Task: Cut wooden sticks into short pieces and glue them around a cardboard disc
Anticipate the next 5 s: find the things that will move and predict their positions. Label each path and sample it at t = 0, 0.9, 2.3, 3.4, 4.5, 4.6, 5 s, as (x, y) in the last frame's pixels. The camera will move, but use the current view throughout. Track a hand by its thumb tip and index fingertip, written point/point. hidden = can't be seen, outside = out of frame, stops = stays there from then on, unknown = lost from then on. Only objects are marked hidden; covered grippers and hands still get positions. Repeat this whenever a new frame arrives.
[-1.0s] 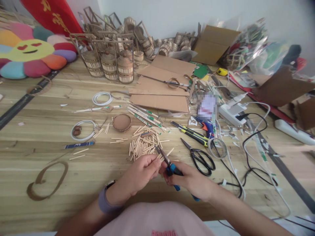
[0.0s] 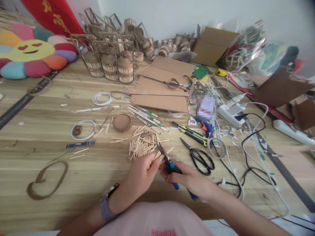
blue-handled pliers: (172, 168) (170, 168) (181, 155) (167, 159) (161, 156) (160, 155) (176, 138)
partly cut wooden stick: (167, 153) (166, 154) (160, 149) (157, 162) hidden hidden hidden
left hand: (160, 158)/(153, 169) (156, 160)/(157, 167) (152, 153)/(152, 163) (162, 153)/(161, 164) (159, 150)/(158, 156) (158, 149)/(157, 157) (145, 145)/(146, 153)
right hand: (168, 179)/(164, 174) (167, 177)/(163, 175) (172, 157)/(171, 154) (163, 160)/(162, 160) (153, 164)/(152, 146) (152, 163)/(151, 146) (170, 141)/(169, 138)

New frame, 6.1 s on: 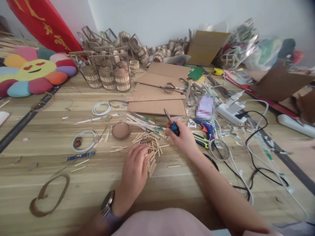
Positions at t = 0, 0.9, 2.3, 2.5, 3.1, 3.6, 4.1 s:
blue-handled pliers: (174, 127) (189, 138) (223, 160) (248, 139) (165, 166) (176, 149) (172, 147)
wooden chopstick: hidden (171, 149) (133, 152) (144, 156) (156, 167) (169, 144) (166, 139)
wooden chopstick: hidden (171, 149) (135, 155) (145, 162) (161, 171) (166, 162) (166, 162)
clear printed chopstick wrapper: (163, 130) (176, 143) (211, 152) (241, 141) hidden hidden hidden
left hand: (144, 155)/(151, 148) (158, 164)/(156, 176) (124, 137)/(126, 143) (138, 144)/(139, 150) (154, 153)/(152, 165) (155, 155)/(155, 166) (166, 160)/(168, 173)
right hand: (167, 128)/(166, 125) (178, 138)/(179, 132) (213, 157)/(209, 146) (244, 141)/(244, 134) (160, 173)/(156, 167) (166, 152)/(165, 147) (162, 149)/(163, 145)

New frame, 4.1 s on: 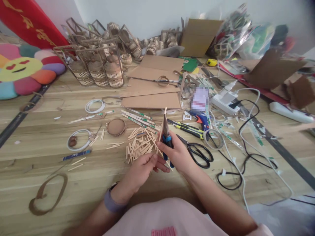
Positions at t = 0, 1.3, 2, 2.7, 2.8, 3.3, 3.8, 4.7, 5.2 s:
blue-handled pliers: (167, 139) (163, 160) (171, 161) (169, 163) stops
short wooden stick piece: (156, 156) (151, 152) (145, 149) (157, 158) stops
wooden chopstick: (161, 132) (144, 124) (144, 126) (165, 140) (166, 140) (166, 141) (169, 142) (168, 142) (170, 141)
left hand: (161, 152)/(165, 164) (153, 150)/(156, 161) (150, 146)/(153, 157) (163, 158)/(167, 171) (164, 158)/(168, 170) (163, 158)/(168, 171) (163, 160)/(166, 174) (159, 159)/(163, 170) (160, 159)/(160, 171)
right hand: (157, 142)/(158, 138) (154, 165)/(156, 166) (174, 177)/(163, 167) (174, 179)/(163, 171) (174, 180)/(163, 171) (173, 179)/(165, 173) (175, 176)/(170, 174) (173, 180)/(167, 174) (176, 180)/(169, 175)

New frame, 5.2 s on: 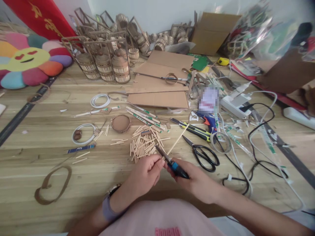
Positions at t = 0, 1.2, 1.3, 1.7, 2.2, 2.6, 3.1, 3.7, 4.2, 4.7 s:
blue-handled pliers: (174, 167) (163, 146) (163, 146) (163, 145) (181, 141) (167, 149) (163, 152) (160, 152) (183, 162) (178, 162)
short wooden stick piece: (162, 159) hidden hidden hidden (153, 147) (155, 148) hidden hidden (155, 150) (159, 155)
wooden chopstick: (177, 142) (177, 138) (177, 138) (177, 138) (173, 141) (168, 142) (163, 144) (155, 138) (158, 136) (167, 144)
left hand: (165, 159)/(165, 171) (153, 154)/(152, 159) (153, 154)/(152, 159) (152, 155)/(152, 160) (155, 147)/(156, 158) (160, 146)/(159, 156) (163, 153)/(163, 164) (163, 152)/(159, 155) (160, 149)/(159, 159) (167, 156)/(167, 168)
right hand: (180, 181)/(173, 176) (165, 150)/(162, 148) (165, 151)/(163, 147) (162, 150)/(162, 147) (170, 148)/(172, 147) (162, 152)/(160, 151) (162, 157)/(155, 148) (155, 161)/(155, 148) (176, 169)/(176, 168) unknown

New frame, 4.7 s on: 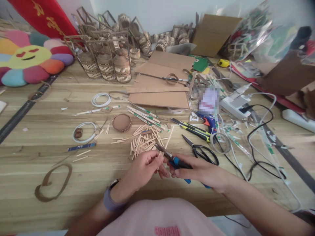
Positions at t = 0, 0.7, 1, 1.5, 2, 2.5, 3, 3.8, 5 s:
blue-handled pliers: (179, 161) (173, 162) (173, 163) (173, 160) (172, 162) (178, 157) (172, 145) (171, 140) (169, 150)
short wooden stick piece: (160, 154) (161, 156) (161, 156) (160, 153) (160, 155) (150, 144) hidden hidden (159, 154)
wooden chopstick: (167, 143) (169, 144) (170, 145) (169, 143) (169, 145) (157, 133) (166, 149) (162, 149) (161, 160)
left hand: (168, 155)/(167, 167) (168, 157)/(166, 169) (166, 158)/(164, 169) (164, 154)/(164, 164) (163, 155)/(164, 167) (154, 145)/(155, 155) (157, 156)/(158, 164) (156, 153)/(156, 162) (167, 156)/(165, 165)

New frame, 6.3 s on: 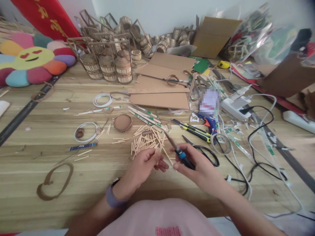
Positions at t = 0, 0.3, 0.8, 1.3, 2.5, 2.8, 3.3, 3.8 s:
blue-handled pliers: (181, 155) (189, 166) (177, 163) (176, 164) (173, 160) (175, 162) (188, 150) (170, 153)
wooden chopstick: (162, 144) (163, 148) (168, 152) (169, 152) (169, 149) (169, 150) (165, 147) (163, 155)
left hand: (165, 151)/(163, 161) (165, 153)/(165, 162) (171, 157)/(170, 168) (169, 158)/(167, 169) (166, 154)/(164, 163) (166, 155)/(164, 165) (162, 154)/(161, 165) (159, 158)/(159, 162)
right hand: (172, 163)/(172, 153) (185, 171)/(183, 171) (174, 172)/(170, 172) (176, 177)/(172, 171) (172, 174)/(169, 167) (169, 170)/(169, 167) (179, 155)/(175, 145) (170, 156)/(166, 153)

